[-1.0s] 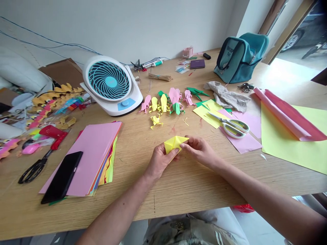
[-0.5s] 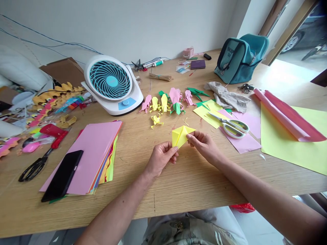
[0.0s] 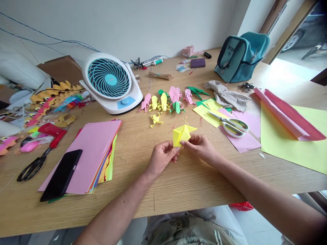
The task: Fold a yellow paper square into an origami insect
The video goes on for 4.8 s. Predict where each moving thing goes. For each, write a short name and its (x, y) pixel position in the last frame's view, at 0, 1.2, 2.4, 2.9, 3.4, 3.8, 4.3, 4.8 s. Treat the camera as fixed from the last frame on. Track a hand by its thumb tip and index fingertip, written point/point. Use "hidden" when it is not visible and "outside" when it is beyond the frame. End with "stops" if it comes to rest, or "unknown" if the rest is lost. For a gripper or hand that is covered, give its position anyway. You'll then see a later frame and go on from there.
folded yellow origami paper: (182, 134) (184, 137) (185, 138) (182, 143) (180, 144) (178, 145) stops
left hand: (182, 148)/(177, 152) (184, 151)/(174, 158) (176, 143)/(175, 152) (180, 150)/(176, 138) (177, 147)/(175, 137) (172, 141)/(176, 137) stops
right hand: (180, 144)/(183, 146) (187, 133)/(191, 144) (191, 128)/(193, 136) (186, 134)/(185, 141) (184, 138)/(179, 140) (184, 138)/(180, 137) (183, 141)/(178, 135) (186, 141)/(179, 137)

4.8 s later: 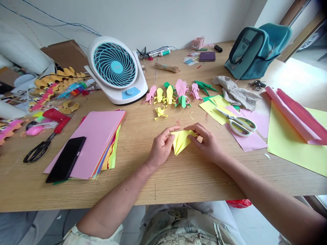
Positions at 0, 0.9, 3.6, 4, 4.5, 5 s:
folded yellow origami paper: (181, 141) (184, 143) (175, 138) (179, 137) (177, 141) (182, 152)
left hand: (176, 135)/(180, 129) (177, 135)/(185, 131) (180, 141)/(178, 137) (175, 142)/(178, 138) (171, 145)/(178, 140) (177, 149)/(177, 144)

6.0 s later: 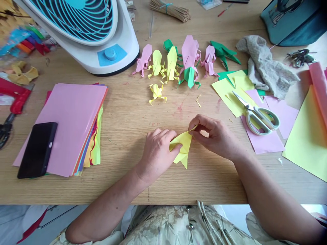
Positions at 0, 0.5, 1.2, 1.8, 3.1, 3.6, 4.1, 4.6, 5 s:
folded yellow origami paper: (183, 147) (182, 145) (184, 146) (184, 148) (182, 153) (184, 152) (180, 153) (181, 160) (184, 175)
left hand: (178, 144)/(176, 144) (177, 143)/(173, 144) (177, 143)/(176, 144) (178, 145)/(179, 145) (179, 159)/(180, 154) (179, 160)/(181, 147) (177, 157)/(175, 150) (176, 150)/(183, 145) (177, 162)/(185, 154)
right hand: (192, 134)/(192, 133) (190, 138)/(185, 131) (188, 138)/(183, 113) (190, 139)/(182, 115) (184, 152)/(178, 148) (187, 150)/(181, 140) (187, 148)/(181, 146) (188, 149)/(183, 149) (181, 159)/(179, 159)

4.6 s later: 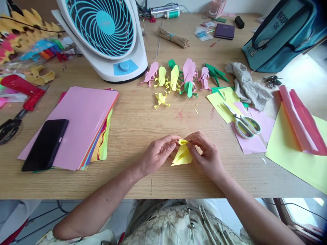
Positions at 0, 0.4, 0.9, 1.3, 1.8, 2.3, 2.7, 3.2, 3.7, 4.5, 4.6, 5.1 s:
folded yellow origami paper: (182, 154) (186, 164) (183, 170) (184, 171) (183, 171) (183, 171) (183, 171) (183, 170) (175, 155) stops
left hand: (179, 144)/(184, 142) (181, 152)/(187, 147) (181, 149)/(181, 148) (181, 149)/(182, 150) (180, 148)/(183, 148) (179, 148)/(183, 148) (177, 146)/(183, 149) (179, 148)/(182, 147) (167, 132)/(167, 136) (171, 136)/(171, 141) stops
right hand: (188, 145)/(185, 145) (183, 152)/(181, 153) (182, 155)/(179, 154) (177, 156)/(179, 155) (178, 155)/(179, 155) (178, 153)/(180, 156) (178, 154)/(179, 156) (180, 153)/(180, 155) (179, 177)/(175, 154) (181, 167)/(176, 166) (182, 168)/(177, 169) (179, 178)/(171, 172)

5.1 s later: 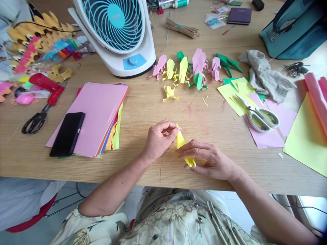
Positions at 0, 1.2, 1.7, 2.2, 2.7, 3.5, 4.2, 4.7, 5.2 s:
folded yellow origami paper: (184, 148) (182, 143) (186, 143) (192, 142) (196, 143) (195, 142) (196, 142) stops
left hand: (182, 129)/(179, 134) (178, 126)/(177, 130) (181, 130)/(182, 130) (183, 138)/(189, 139) (187, 141)/(192, 142) (187, 140)/(190, 141) (186, 139)/(191, 138) stops
right hand: (188, 167)/(179, 161) (186, 160)/(179, 160) (188, 154)/(188, 157) (190, 143)/(195, 144) (189, 145)/(194, 145) (193, 142)/(197, 144) stops

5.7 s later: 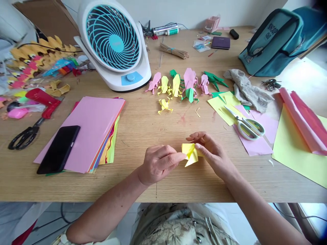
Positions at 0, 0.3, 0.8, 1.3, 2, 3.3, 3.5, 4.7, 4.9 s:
folded yellow origami paper: (191, 153) (189, 153) (190, 157) (190, 156) (186, 160) (189, 162) (194, 153) stops
left hand: (179, 159)/(187, 158) (182, 161)/(188, 163) (185, 154)/(183, 154) (185, 157)/(184, 156) (184, 152)/(186, 155) (185, 154)/(187, 155) (180, 152)/(183, 151) (187, 156)/(190, 148) (188, 157)/(194, 151)
right hand: (195, 144)/(192, 139) (198, 144)/(195, 137) (189, 158)/(187, 154) (190, 158)/(190, 160) (188, 154)/(191, 156) (193, 154)/(194, 156) (207, 147)/(208, 148) (208, 153)/(210, 154) (208, 153)/(210, 154)

